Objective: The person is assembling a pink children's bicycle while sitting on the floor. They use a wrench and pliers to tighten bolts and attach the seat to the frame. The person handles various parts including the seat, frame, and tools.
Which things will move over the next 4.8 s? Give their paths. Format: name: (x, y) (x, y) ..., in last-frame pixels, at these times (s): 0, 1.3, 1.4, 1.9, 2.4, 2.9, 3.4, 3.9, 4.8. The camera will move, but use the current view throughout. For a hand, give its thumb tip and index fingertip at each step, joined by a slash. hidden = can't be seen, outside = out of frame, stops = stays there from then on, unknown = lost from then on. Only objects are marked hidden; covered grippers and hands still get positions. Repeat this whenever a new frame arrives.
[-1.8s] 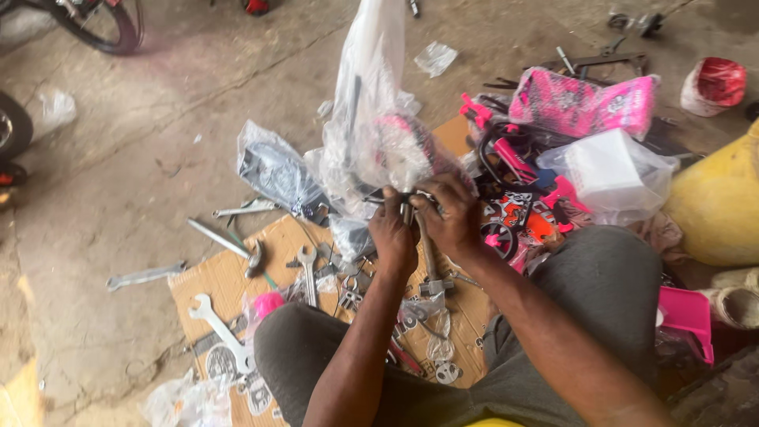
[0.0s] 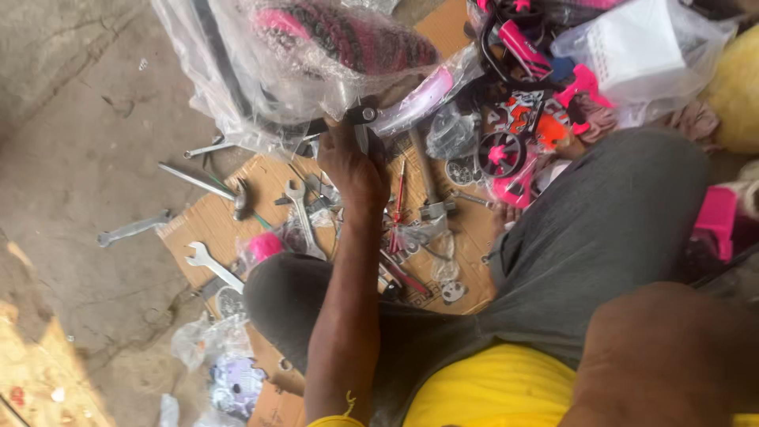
plastic-wrapped pink bicycle seat with white backrest: (302, 42) (356, 61) (346, 77) (330, 89) (292, 76) (244, 154) (212, 156) (203, 127) (296, 78)
small dark metal ring wrench: hidden hidden hidden hidden hidden hidden hidden (367, 235) (396, 120)
left hand: (365, 115)/(371, 106) (413, 137)/(418, 132) (409, 137)/(412, 129) (391, 129)/(389, 136) (339, 116)/(359, 130) (274, 156)/(312, 152) (243, 171)/(277, 154) (271, 151)/(282, 143) (346, 121)/(357, 125)

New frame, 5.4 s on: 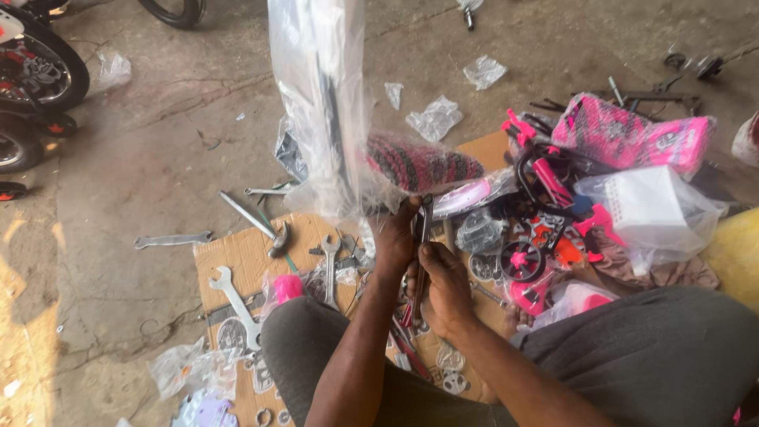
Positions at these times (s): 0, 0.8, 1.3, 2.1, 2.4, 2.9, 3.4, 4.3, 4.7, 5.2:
plastic-wrapped pink bicycle seat with white backrest: (385, 160) (377, 160) (393, 158) (377, 158) (380, 164) (386, 163) (394, 173) (392, 163) (396, 166) (378, 160)
small dark metal ring wrench: (425, 235) (458, 217) (461, 208) (457, 206) (454, 214) (455, 219) (424, 250) (457, 200) (421, 246) (446, 205)
left hand: (412, 195)/(410, 195) (413, 199)/(415, 211) (419, 197)/(423, 211) (411, 198)/(418, 209) (410, 203)/(415, 219) (414, 203)/(422, 225) (421, 206)/(419, 217) (415, 206)/(416, 220) (421, 204)/(417, 221) (406, 204)/(414, 212)
right hand: (430, 244)/(421, 252) (454, 225)/(456, 231) (482, 213)/(489, 215) (479, 211)/(484, 214) (464, 223)/(466, 222) (468, 228)/(470, 239) (434, 258)/(424, 269) (473, 200)/(489, 191) (432, 255)/(422, 270) (465, 212)/(475, 214)

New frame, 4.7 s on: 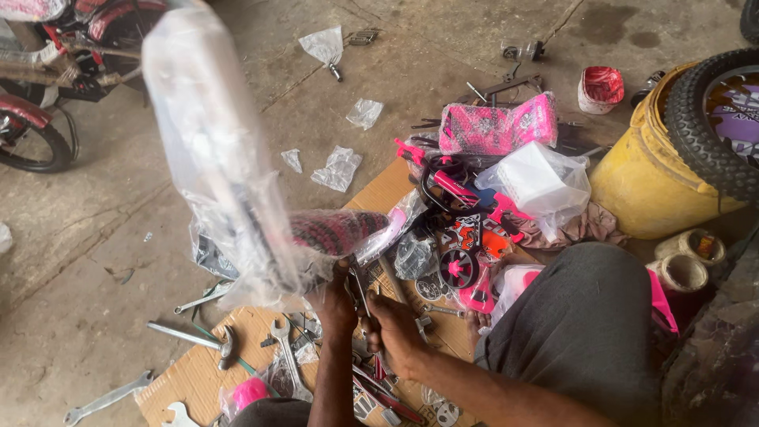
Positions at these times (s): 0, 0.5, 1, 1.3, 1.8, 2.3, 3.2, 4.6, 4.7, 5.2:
plastic-wrapped pink bicycle seat with white backrest: (306, 234) (287, 235) (289, 236) (280, 237) (274, 241) (278, 235) (279, 242) (327, 231) (320, 233) (290, 249)
small dark metal ring wrench: (362, 297) (367, 250) (373, 270) (363, 253) (437, 254) (390, 220) (354, 249) (392, 218) (387, 230) (392, 249)
left hand: (343, 260)/(348, 275) (330, 264)/(342, 268) (331, 267)/(341, 273) (325, 263)/(335, 269) (324, 264)/(327, 266) (326, 256)/(322, 263) (324, 266)/(333, 271) (330, 267)/(339, 264) (334, 260)/(331, 249) (298, 239)/(295, 229)
right hand: (375, 300)/(372, 319) (385, 250)/(397, 247) (383, 276)/(387, 289) (378, 250)/(392, 253) (439, 262)/(435, 246) (390, 237)/(401, 224) (361, 252)/(368, 248) (394, 239)/(380, 237) (384, 276)/(375, 252) (395, 275)/(390, 255)

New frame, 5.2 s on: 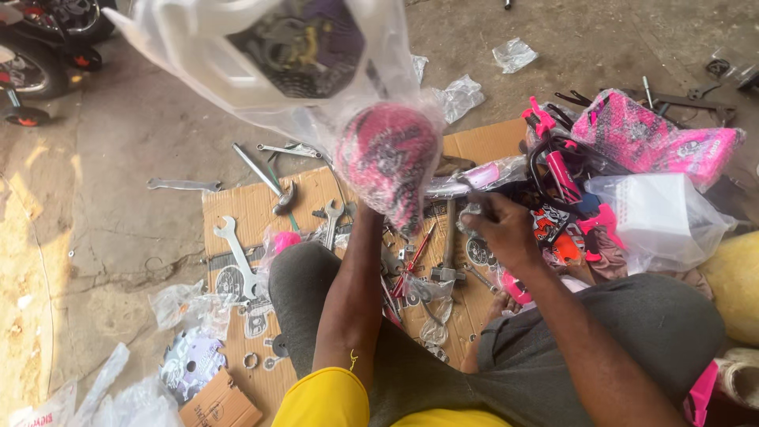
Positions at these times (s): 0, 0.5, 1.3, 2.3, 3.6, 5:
plastic-wrapped pink bicycle seat with white backrest: (382, 145) (418, 170) (413, 169) (418, 170) (403, 170) (408, 156)
small dark metal ring wrench: (474, 196) (440, 194) (436, 198) (433, 219) (498, 179) (485, 174)
left hand: (395, 139)/(396, 129) (420, 163)/(426, 153) (424, 157)/(433, 147) (432, 163)/(442, 153) (420, 161)/(430, 151) (402, 185)/(412, 177)
right hand: (464, 219)/(468, 200) (408, 223)/(471, 166) (412, 228)/(463, 171) (411, 226)/(472, 169) (477, 184)/(474, 187) (475, 200)/(482, 157)

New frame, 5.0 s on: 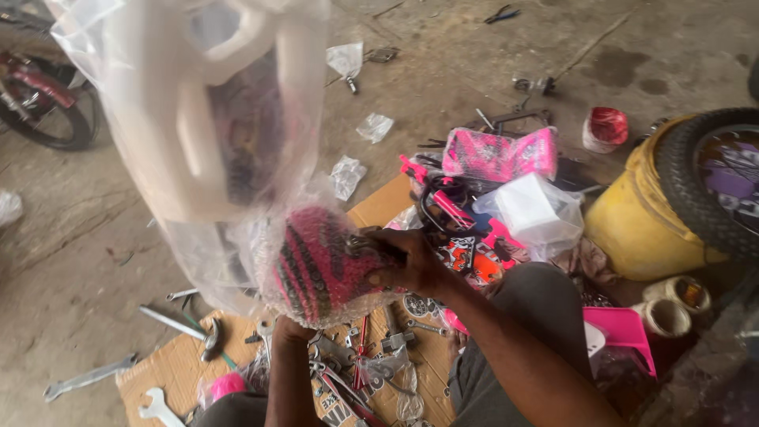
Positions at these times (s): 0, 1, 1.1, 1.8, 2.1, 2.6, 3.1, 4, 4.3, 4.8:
plastic-wrapped pink bicycle seat with white backrest: (306, 255) (241, 246) (251, 242) (267, 242) (279, 238) (279, 242) (288, 245) (293, 246) (281, 238) (278, 240)
small dark metal ring wrench: (374, 247) (338, 268) (331, 271) (334, 297) (358, 259) (363, 279) (339, 294) (355, 289) (353, 267) (358, 281)
left hand: (315, 280)/(323, 268) (301, 275)/(309, 280) (303, 277)/(307, 286) (306, 264)/(325, 268) (315, 267)/(328, 272) (318, 263)/(331, 272) (325, 260)/(333, 264) (328, 268)/(336, 283) (324, 267)/(333, 276) (317, 268)/(332, 269)
right hand: (373, 273)/(366, 232) (348, 269)/(347, 263) (343, 271)/(347, 270) (346, 300)/(343, 317) (369, 258)/(368, 252) (356, 289)/(357, 302) (346, 288)/(342, 303) (356, 288)/(354, 307) (362, 273)/(373, 283) (362, 283)/(373, 291)

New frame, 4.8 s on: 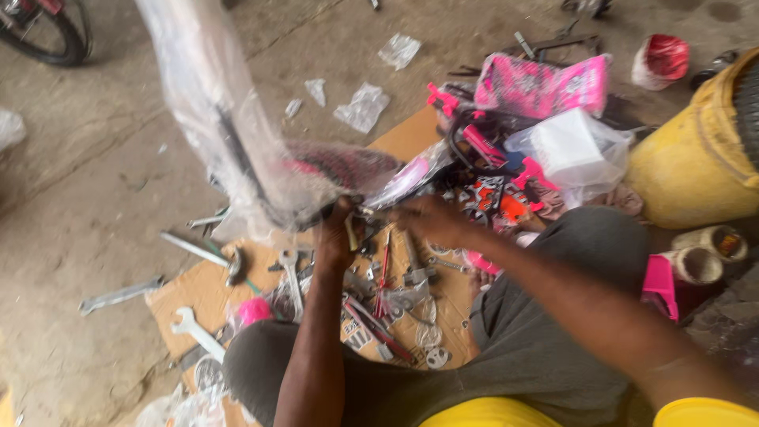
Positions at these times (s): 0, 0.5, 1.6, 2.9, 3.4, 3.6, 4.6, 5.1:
plastic-wrapped pink bicycle seat with white backrest: (302, 168) (311, 168) (334, 168) (315, 192) (332, 197) (331, 197) (333, 160) (310, 184)
small dark metal ring wrench: (385, 215) (390, 198) (406, 188) (385, 207) (422, 174) (421, 173) (418, 156) (398, 155)
left hand: (343, 199)/(357, 202) (354, 201)/(362, 213) (370, 206)/(372, 203) (337, 180)/(331, 166) (334, 180)/(330, 167) (331, 181)/(327, 168) (339, 203)/(334, 192) (334, 226)/(346, 213)
right hand: (391, 216)/(400, 226) (404, 186)/(417, 178) (413, 190)/(414, 184) (388, 215)/(389, 228) (413, 196)/(414, 200) (414, 199)/(414, 201) (397, 221)/(388, 183) (409, 220)/(378, 175)

